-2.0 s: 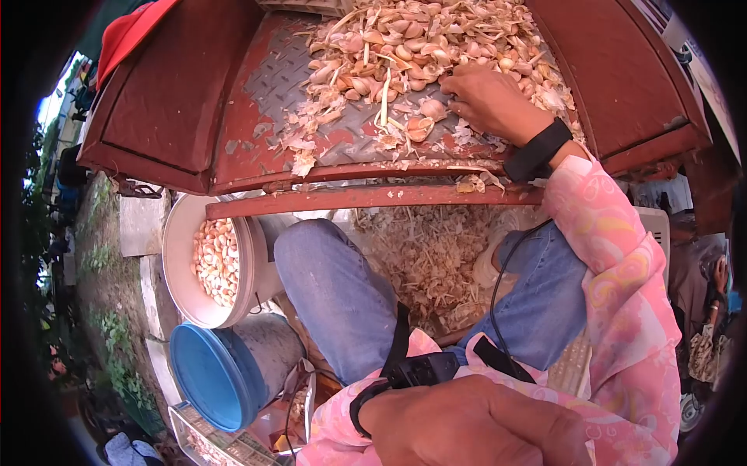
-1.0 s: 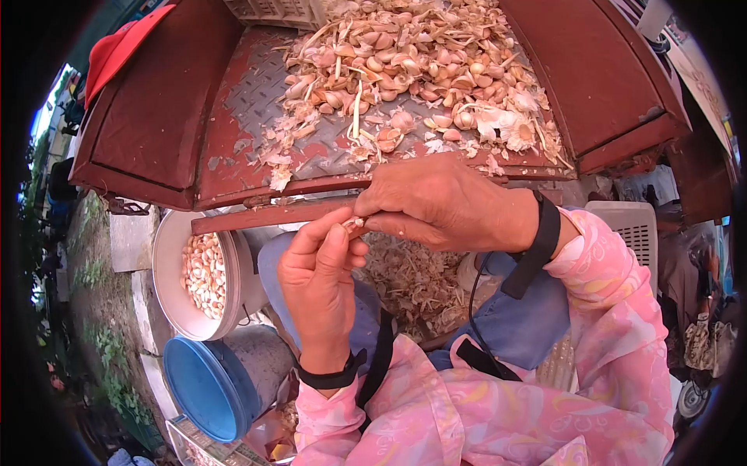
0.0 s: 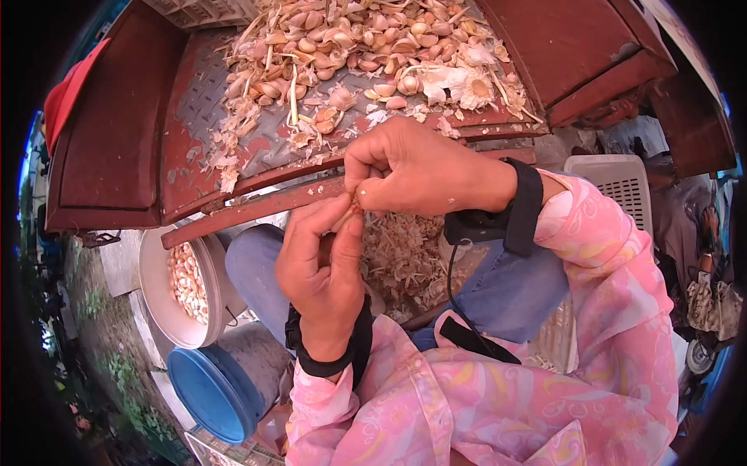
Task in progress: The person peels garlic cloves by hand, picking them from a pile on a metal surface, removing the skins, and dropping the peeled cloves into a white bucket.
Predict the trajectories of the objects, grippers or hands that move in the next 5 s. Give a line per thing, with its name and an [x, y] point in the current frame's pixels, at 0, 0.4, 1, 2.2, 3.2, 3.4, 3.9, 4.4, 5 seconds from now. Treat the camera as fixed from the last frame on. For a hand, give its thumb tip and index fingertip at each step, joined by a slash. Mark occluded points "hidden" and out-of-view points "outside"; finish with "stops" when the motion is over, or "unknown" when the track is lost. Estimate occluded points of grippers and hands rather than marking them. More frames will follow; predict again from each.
pale garlic clove: hidden hidden hidden hidden hidden hidden [369, 97] [361, 161] hidden
left hand: [356, 219]/[345, 197] [156, 258]/[150, 246] [304, 175]/[309, 157] [168, 347]/[172, 349] [384, 74]/[387, 71] [391, 79]/[389, 77] [354, 99]/[370, 74] [343, 169]/[368, 139] outside
right hand: [366, 197]/[372, 199] [389, 137]/[399, 132] [346, 99]/[335, 92] [397, 117]/[403, 109] [600, 322]/[591, 299] [670, 407]/[660, 415] [697, 382]/[684, 369] [383, 233]/[370, 221] [373, 73]/[366, 63]

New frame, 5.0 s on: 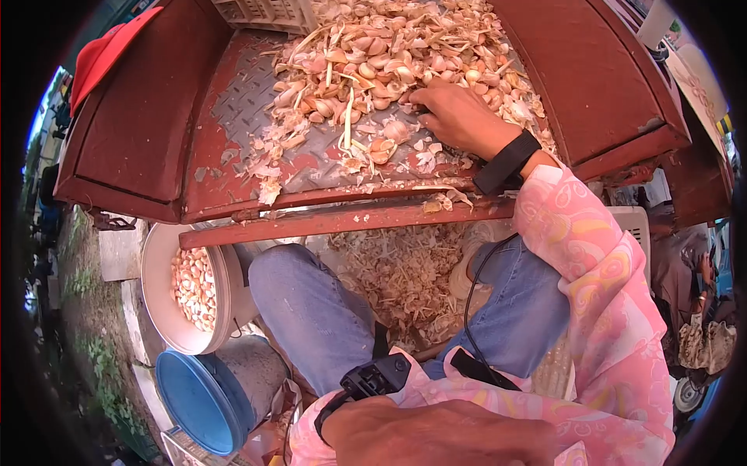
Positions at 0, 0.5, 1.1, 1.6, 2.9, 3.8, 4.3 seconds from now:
left hand: outside outside [144, 281]/[139, 264] [388, 166]/[393, 155] outside [171, 272]/[164, 262] [414, 99]/[413, 83]
right hand: [430, 112]/[424, 102] [415, 106]/[410, 97] [429, 128]/[424, 112] [390, 160]/[376, 146] [422, 125]/[420, 120] [587, 362]/[590, 344] [689, 373]/[664, 388]

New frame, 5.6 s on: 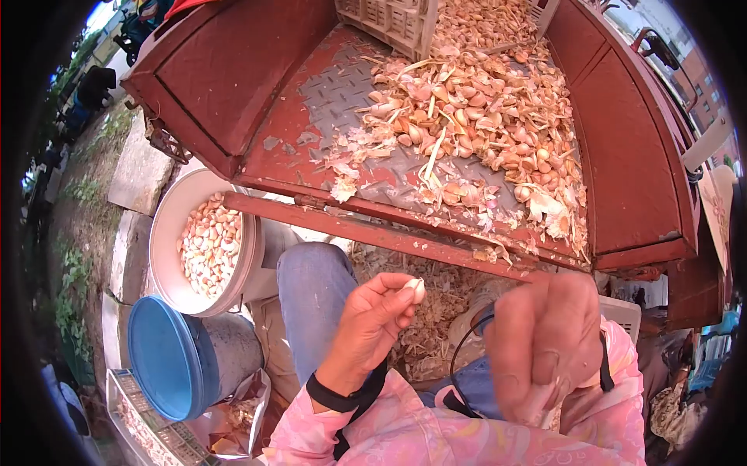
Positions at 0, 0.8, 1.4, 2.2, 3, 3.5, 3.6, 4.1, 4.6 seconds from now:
pale garlic clove: [416, 290] [347, 286] [447, 252] [482, 242] [500, 247] [514, 252] [476, 278] hidden hidden
left hand: [399, 289]/[406, 279] [333, 287]/[342, 278] [451, 252]/[446, 254] [469, 238]/[473, 237] [487, 253]/[484, 261] [463, 252]/[471, 266] [462, 246]/[477, 260] [198, 206]/[190, 195] [446, 198]/[445, 187]
right hand: [554, 387]/[549, 375] [239, 242]/[201, 215] [456, 269]/[463, 252] [479, 251]/[479, 244] [500, 251]/[496, 249] [515, 262]/[510, 257] [485, 288]/[488, 275] [456, 204]/[462, 195] [457, 208]/[449, 193]

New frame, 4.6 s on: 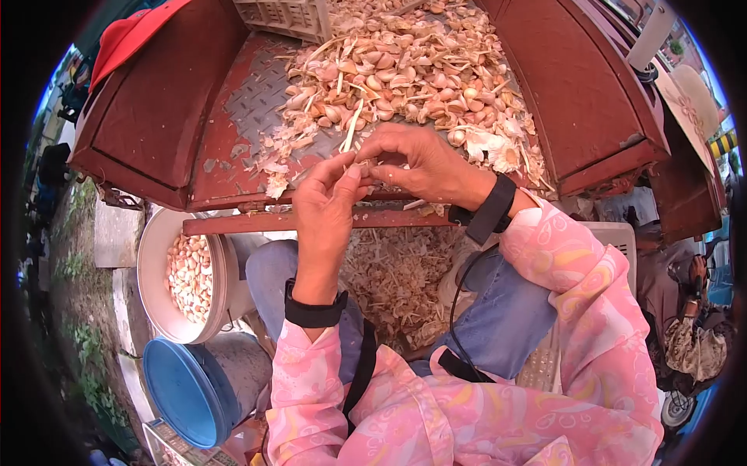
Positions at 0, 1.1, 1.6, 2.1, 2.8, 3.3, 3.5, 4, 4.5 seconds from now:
pinkish garlic clove: [360, 170] [390, 157] [395, 161] [386, 153] [406, 162] hidden hidden hidden hidden
left hand: [358, 165]/[360, 155] [382, 153]/[378, 164] [394, 160]/[391, 159] [389, 161]/[376, 152] [407, 162]/[402, 144] [369, 170]/[370, 153] [189, 218]/[186, 201] [385, 175]/[389, 162] [395, 183]/[398, 169]
right hand: [373, 171]/[362, 159] [392, 157]/[392, 143] [402, 136]/[391, 132] [428, 127]/[412, 124] [412, 147]/[425, 148] [421, 131]/[433, 144] [439, 118]/[434, 144] [405, 147]/[388, 144] [396, 155]/[378, 146]

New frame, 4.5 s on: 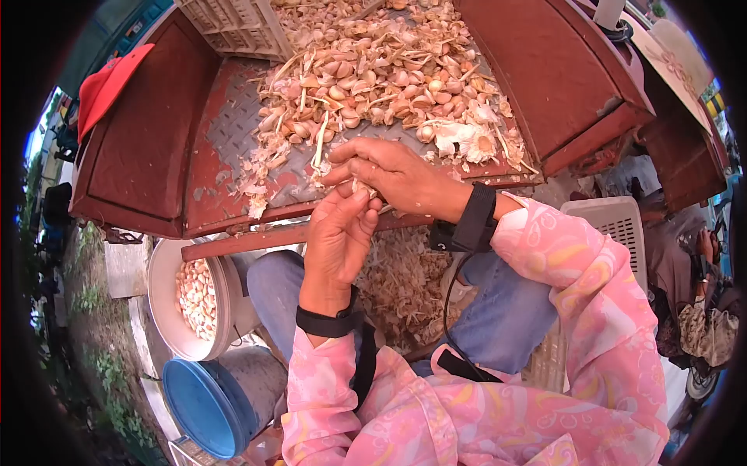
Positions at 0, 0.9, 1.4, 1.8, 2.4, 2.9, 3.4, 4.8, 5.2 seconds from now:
pinkish garlic clove: [362, 188] [260, 266] [188, 332] hidden hidden hidden hidden hidden hidden
left hand: [355, 192]/[358, 177] outside [161, 330]/[168, 307] [191, 268]/[188, 256] [352, 124]/[349, 102] [364, 131]/[357, 125] [363, 119]/[366, 127] [290, 200]/[296, 185] [236, 205]/[239, 187]
right hand: [352, 165]/[337, 158] [353, 144]/[345, 128] [365, 152]/[358, 143] [366, 132]/[356, 132] [536, 436]/[527, 435] [581, 367]/[503, 366] [607, 338]/[590, 343] [348, 159]/[343, 152] [338, 151]/[332, 147]

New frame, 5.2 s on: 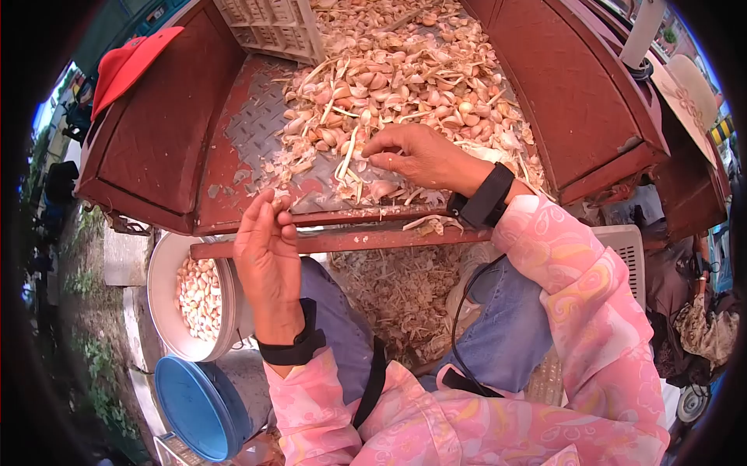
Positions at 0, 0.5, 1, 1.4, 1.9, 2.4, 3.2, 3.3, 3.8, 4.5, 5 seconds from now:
pale garlic clove: hidden hidden hidden hidden [313, 190] [322, 214] hidden hidden hidden hidden hidden
brownish garlic clove: hidden hidden hidden hidden hidden hidden hidden hidden hidden [393, 212] [394, 180]
left hand: [263, 208]/[267, 190] [304, 166]/[306, 155] [344, 158]/[339, 150] [349, 163]/[343, 158] [298, 193]/[305, 180] [314, 218]/[310, 209] [175, 281]/[170, 270] [190, 277]/[187, 264] [366, 195]/[357, 178] [377, 209]/[377, 204] [366, 208]/[370, 200]
right hand: [373, 164]/[366, 159] [390, 155]/[388, 145] [394, 148]/[397, 147] [364, 143]/[342, 132] [364, 172]/[365, 169] [338, 224]/[346, 209] [405, 157]/[394, 144] [388, 195]/[375, 183] [387, 177]/[388, 166] [411, 221]/[413, 220] [394, 181]/[387, 174]

